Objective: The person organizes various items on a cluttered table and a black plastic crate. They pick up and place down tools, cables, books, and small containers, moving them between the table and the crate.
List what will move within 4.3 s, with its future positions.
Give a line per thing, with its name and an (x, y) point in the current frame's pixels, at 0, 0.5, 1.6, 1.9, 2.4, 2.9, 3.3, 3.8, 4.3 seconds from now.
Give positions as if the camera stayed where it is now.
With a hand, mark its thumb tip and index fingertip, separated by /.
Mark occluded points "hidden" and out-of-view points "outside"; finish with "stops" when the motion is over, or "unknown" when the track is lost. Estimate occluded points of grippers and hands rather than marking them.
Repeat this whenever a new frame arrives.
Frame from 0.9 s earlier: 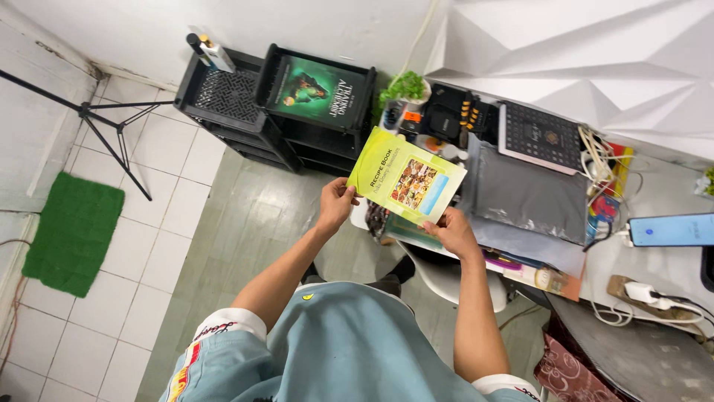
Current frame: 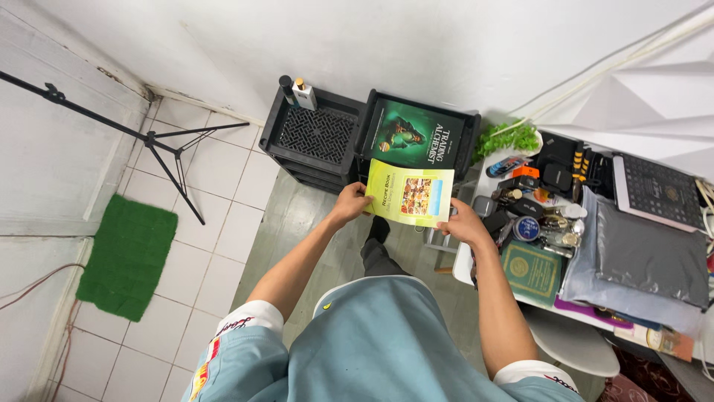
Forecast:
yellow-green recipe book: (409, 194) (427, 137) (430, 122) (426, 131) stops
black patterned hardcover book: (656, 193) (656, 193) (656, 193) (656, 193) (656, 193) (656, 193) (656, 193) (667, 204) (659, 190)
left hand: (373, 196)/(370, 196) (391, 141)/(391, 135) (415, 153)/(409, 128) (446, 186)/(454, 158) (545, 305)/(552, 284) (604, 316)/(601, 298) (666, 259)/(646, 230) (654, 207)/(628, 204) (643, 194)/(626, 196)
right hand: (439, 225)/(442, 202) (450, 167)/(451, 162) (430, 179)/(452, 177) (453, 215)/(476, 212) (553, 326)/(567, 322) (634, 349)/(634, 338) (696, 311)/(691, 302) outside/(708, 253) outside/(713, 232)

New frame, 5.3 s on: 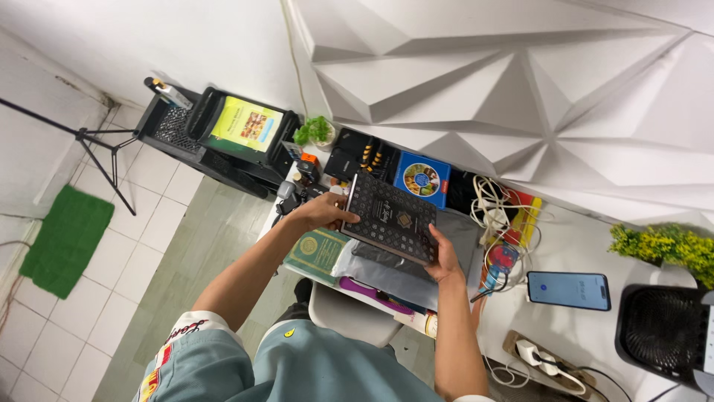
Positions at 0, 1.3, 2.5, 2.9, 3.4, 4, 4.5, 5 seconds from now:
black patterned hardcover book: (390, 218) (200, 209) (282, 103) (282, 103) (284, 102) (269, 83) stops
left hand: (357, 220)/(354, 218) (161, 208)/(160, 211) (256, 111)/(249, 100) (258, 116)/(250, 100) (257, 101)/(255, 91) (247, 99)/(249, 78) (233, 165)/(248, 146) (260, 235)/(275, 220)
right hand: (433, 226)/(417, 225) (217, 206)/(225, 208) (291, 102)/(298, 107) (284, 101)/(300, 102) (280, 115)/(311, 103) (252, 125)/(279, 120) (234, 175)/(258, 179) (263, 247)/(283, 250)

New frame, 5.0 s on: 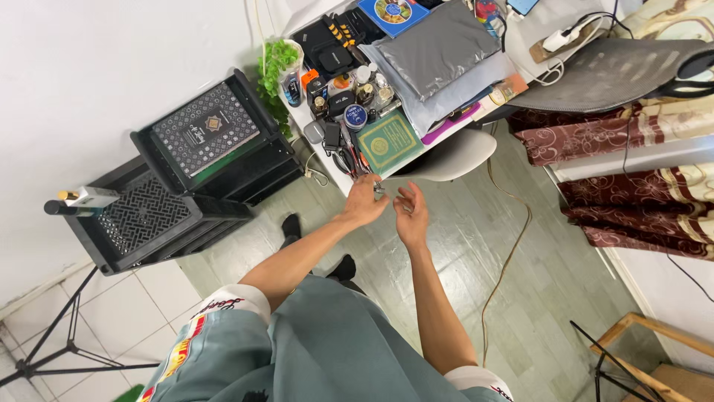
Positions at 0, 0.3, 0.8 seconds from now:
left hand: (385, 195)/(377, 177) (388, 164)/(380, 152) (394, 96)/(389, 92)
right hand: (396, 200)/(410, 182) (407, 162)/(412, 149) (417, 99)/(419, 88)

